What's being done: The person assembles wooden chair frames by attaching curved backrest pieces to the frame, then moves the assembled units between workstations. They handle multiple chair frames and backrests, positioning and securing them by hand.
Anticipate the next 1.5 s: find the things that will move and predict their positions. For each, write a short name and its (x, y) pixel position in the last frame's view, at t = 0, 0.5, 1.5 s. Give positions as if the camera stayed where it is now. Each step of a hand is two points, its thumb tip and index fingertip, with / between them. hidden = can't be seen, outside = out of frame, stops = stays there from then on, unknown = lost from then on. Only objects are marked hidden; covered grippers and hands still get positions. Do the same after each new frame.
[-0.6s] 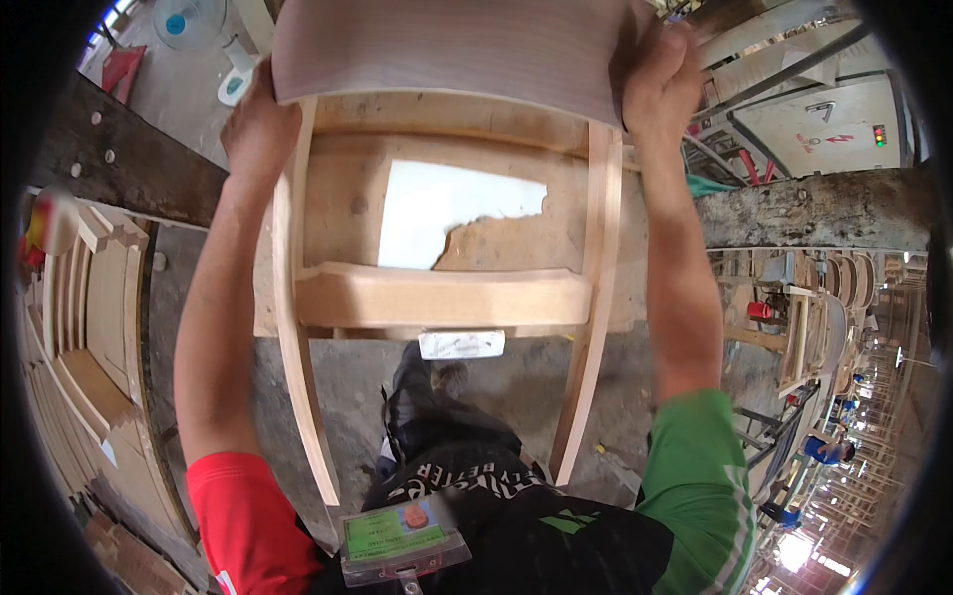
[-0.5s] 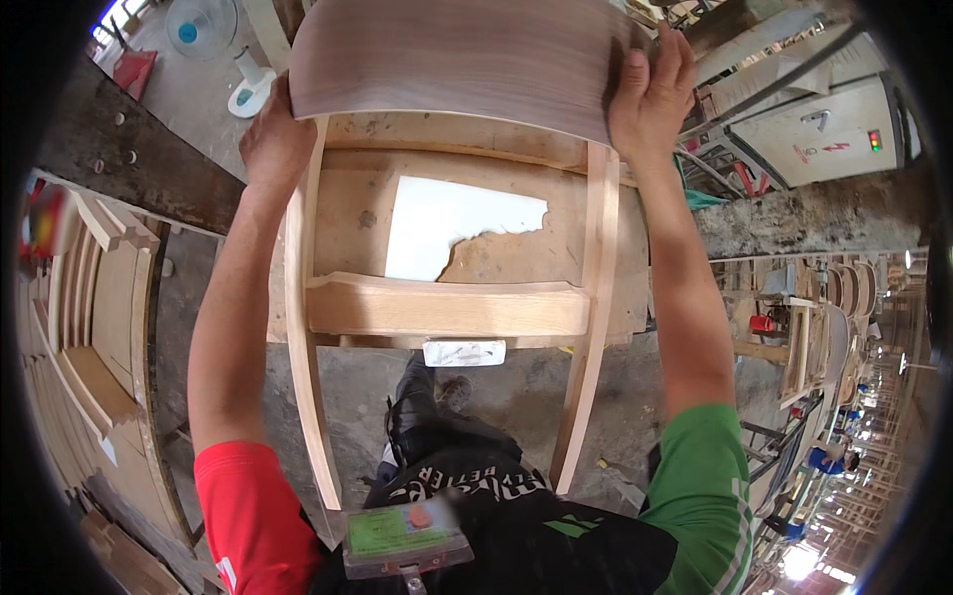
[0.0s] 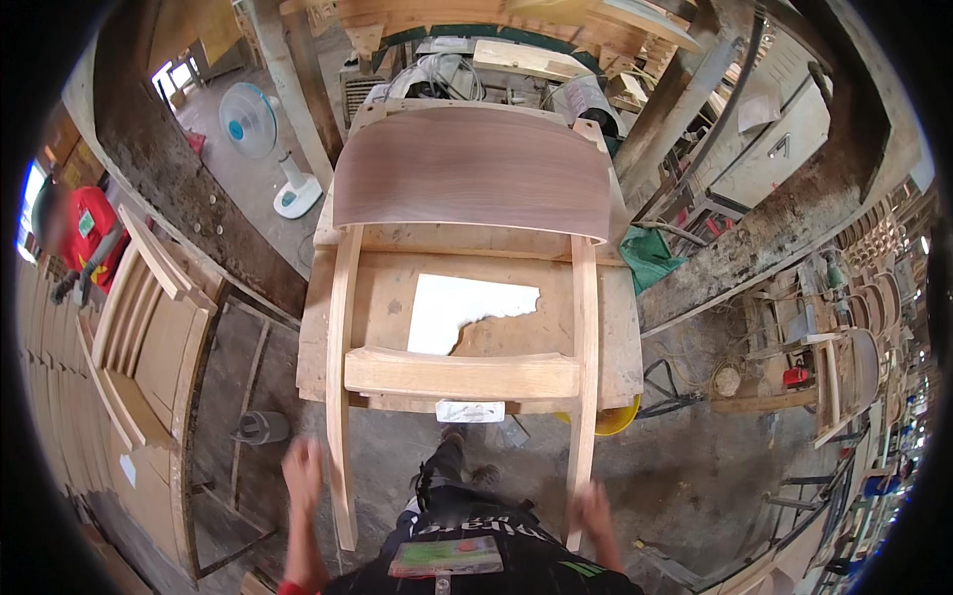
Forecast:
wooden chair frame with curved backrest: (462, 364) (477, 276) (471, 213)
left hand: (320, 441)/(323, 448) (350, 439)/(363, 448) (350, 343)/(359, 358)
right hand: (585, 484)/(585, 479) (612, 429)/(595, 445) (595, 354)/(592, 360)

